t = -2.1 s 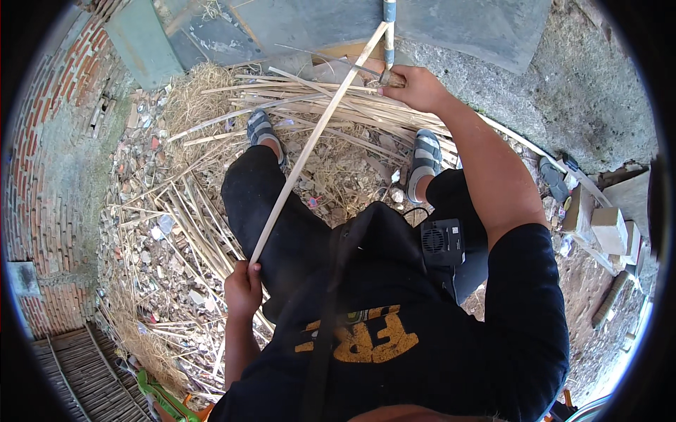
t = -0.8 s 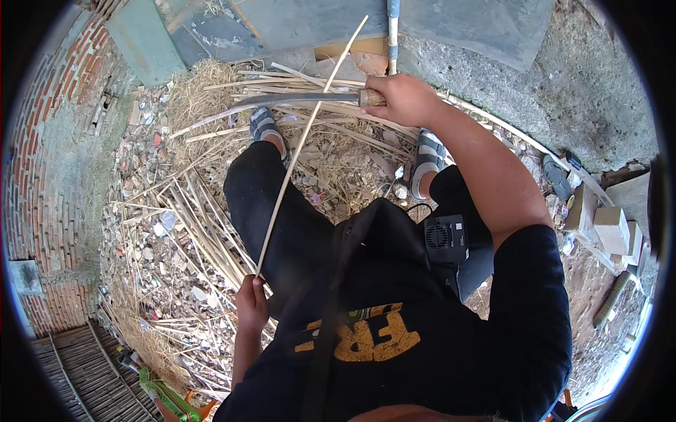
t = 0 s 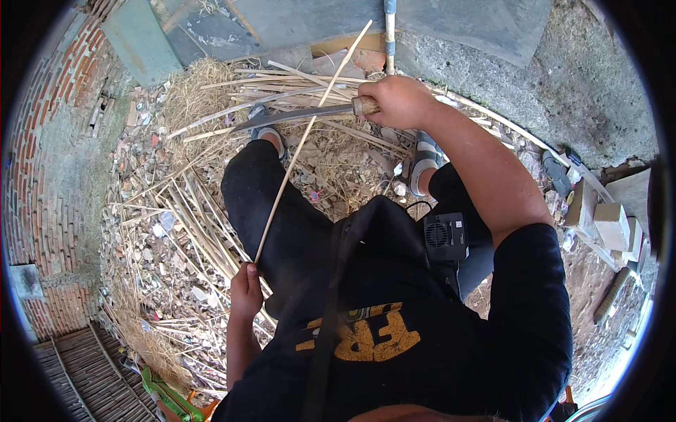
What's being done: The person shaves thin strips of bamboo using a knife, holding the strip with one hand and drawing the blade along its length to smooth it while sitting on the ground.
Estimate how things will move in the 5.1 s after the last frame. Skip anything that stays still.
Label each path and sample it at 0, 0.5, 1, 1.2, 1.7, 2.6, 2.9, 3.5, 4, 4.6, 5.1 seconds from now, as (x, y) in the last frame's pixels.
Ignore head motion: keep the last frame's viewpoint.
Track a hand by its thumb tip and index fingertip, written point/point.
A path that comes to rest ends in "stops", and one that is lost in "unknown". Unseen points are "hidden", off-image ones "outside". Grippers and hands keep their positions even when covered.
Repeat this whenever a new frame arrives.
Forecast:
long knife with wooden handle: (315, 111) (314, 110) (348, 62) (312, 91) (313, 114) (298, 130) (309, 112) (307, 115) (339, 75) (325, 80) (322, 89)
left hand: (250, 263)/(259, 276) (258, 271)/(261, 287) (258, 267)/(258, 280) (260, 269)/(260, 282) (255, 266)/(258, 280) (261, 254)/(259, 265) (260, 254)/(257, 265) (258, 255)/(256, 266) (256, 252)/(255, 261) (254, 276)/(259, 290) (256, 258)/(255, 263)
right hand: (369, 117)/(370, 100) (376, 111)/(372, 97) (389, 88)/(385, 77) (379, 99)/(372, 86) (378, 113)/(369, 102) (357, 136)/(352, 124) (363, 122)/(359, 109) (369, 115)/(359, 102) (378, 96)/(374, 83) (383, 93)/(379, 82) (383, 98)/(378, 88)

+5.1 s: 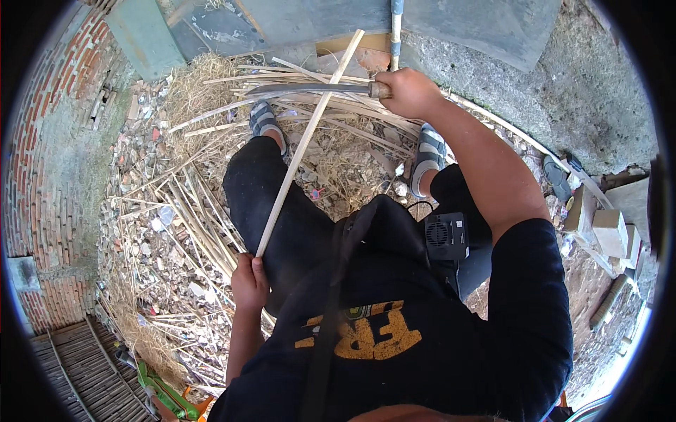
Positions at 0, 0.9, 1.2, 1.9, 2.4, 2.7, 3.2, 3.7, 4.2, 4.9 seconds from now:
long knife with wooden handle: (325, 88) (323, 82) (340, 67) (337, 54) (336, 55) (335, 52) (334, 51) (333, 44) (353, 74) (307, 100)
right hand: (386, 99)/(381, 88) (377, 100)/(373, 89) (387, 90)/(386, 77) (376, 95)/(380, 83) (376, 93)/(381, 83) (375, 91)/(380, 80) (374, 91)/(380, 81) (377, 85)/(383, 74) (378, 92)/(380, 76) (366, 109)/(366, 91)

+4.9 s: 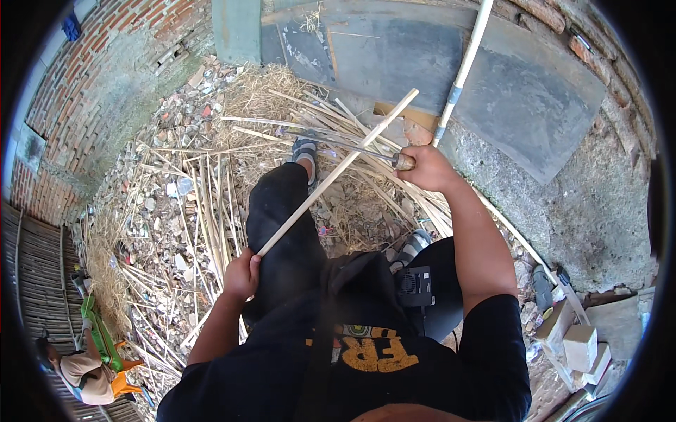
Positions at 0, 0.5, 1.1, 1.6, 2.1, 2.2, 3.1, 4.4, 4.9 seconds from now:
long bamboo strip: (332, 177) (337, 175) (343, 173) (330, 171) (339, 168) (341, 166) (324, 174) (339, 178) (334, 178)
long knife with wooden handle: (355, 149) (356, 150) (366, 148) (360, 142) (365, 148) (365, 148) (366, 147) (367, 158) (364, 157)
left hand: (258, 254)/(252, 260) (260, 253)/(254, 258) (262, 252)/(258, 255) (258, 254)/(251, 257) (281, 242)/(266, 218) (283, 242)/(269, 217) (261, 255)/(255, 259) (270, 247)/(262, 258) (269, 249)/(260, 259)

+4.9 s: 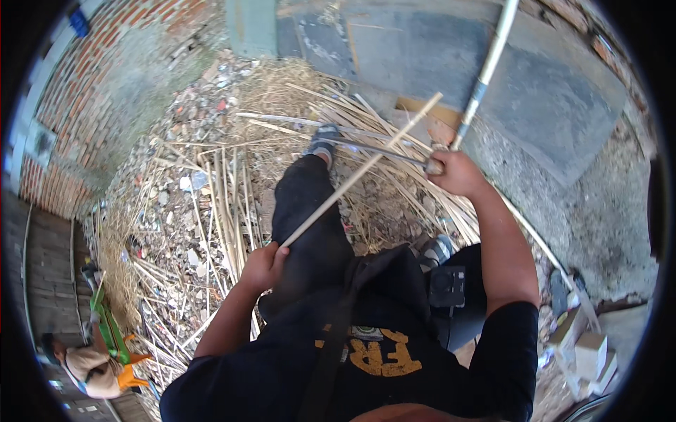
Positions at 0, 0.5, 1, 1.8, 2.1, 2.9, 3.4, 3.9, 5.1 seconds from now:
long knife with wooden handle: (388, 154) (377, 158) (377, 164) (373, 174) (394, 128) (402, 130) (402, 124) stops
right hand: (429, 178)/(431, 165) (422, 181)/(429, 170) (415, 189)/(426, 177) (426, 183)/(426, 172) (426, 168)/(431, 161) (431, 169)/(432, 161) (433, 162)/(434, 153) (433, 162)/(438, 149) (436, 162)/(441, 149)

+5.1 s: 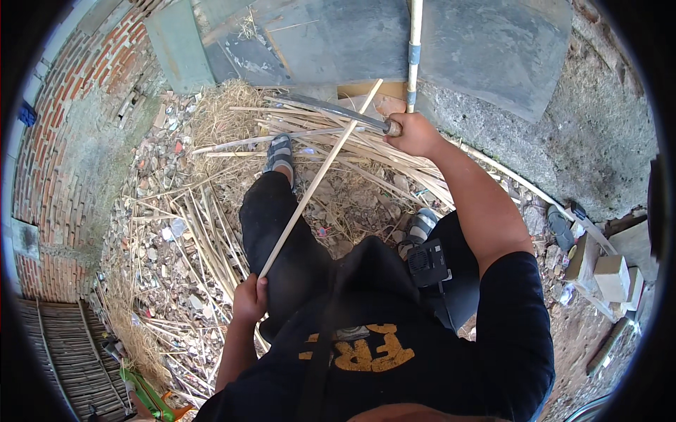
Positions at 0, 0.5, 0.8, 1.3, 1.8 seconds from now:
long bamboo strip: (318, 178) (317, 179) (317, 190) (299, 183) (287, 178)
long knife with wooden handle: (344, 112) (346, 113) (341, 149) (342, 128) (339, 137)
left hand: (264, 277)/(259, 289) (264, 277)/(258, 289) (262, 282)/(255, 294) (251, 282)/(249, 291) (243, 281)/(249, 294)
right hand: (387, 142)/(390, 127) (388, 139)/(390, 125) (394, 151)/(392, 140) stops

